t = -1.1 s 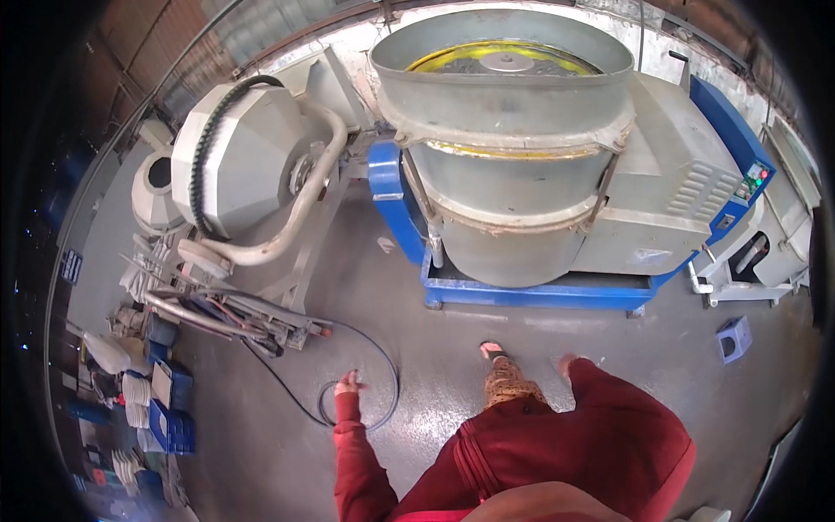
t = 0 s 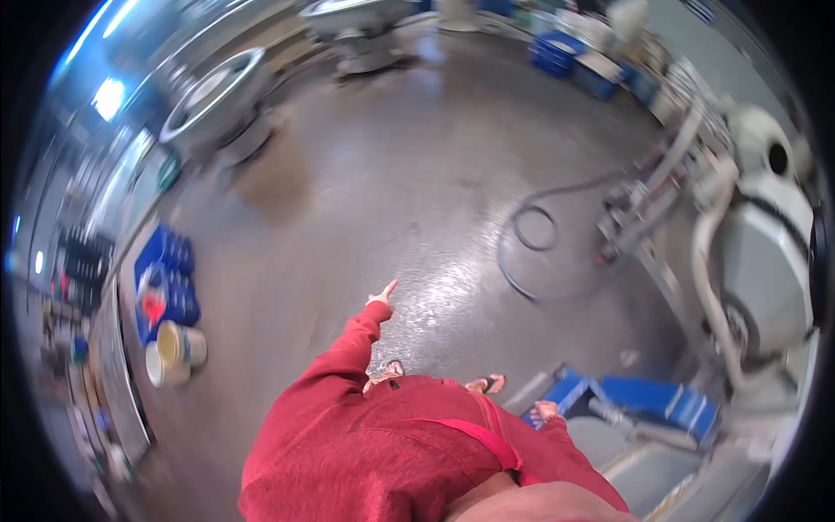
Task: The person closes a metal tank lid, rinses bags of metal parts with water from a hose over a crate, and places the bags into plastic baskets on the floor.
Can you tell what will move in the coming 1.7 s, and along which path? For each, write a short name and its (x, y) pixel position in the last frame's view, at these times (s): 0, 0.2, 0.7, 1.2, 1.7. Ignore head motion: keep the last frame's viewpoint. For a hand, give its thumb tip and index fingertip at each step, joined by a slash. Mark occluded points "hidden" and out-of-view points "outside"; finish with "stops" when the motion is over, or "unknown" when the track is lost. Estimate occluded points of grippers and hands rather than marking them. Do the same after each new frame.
left hand: (391, 310)/(395, 287) (308, 337)/(311, 328) (285, 269)/(282, 256) (230, 282)/(234, 287) (310, 110)/(311, 103)
right hand: (537, 403)/(537, 403) (539, 363)/(539, 365) (497, 283)/(497, 281) (447, 239)/(454, 241) (447, 234)/(448, 242)

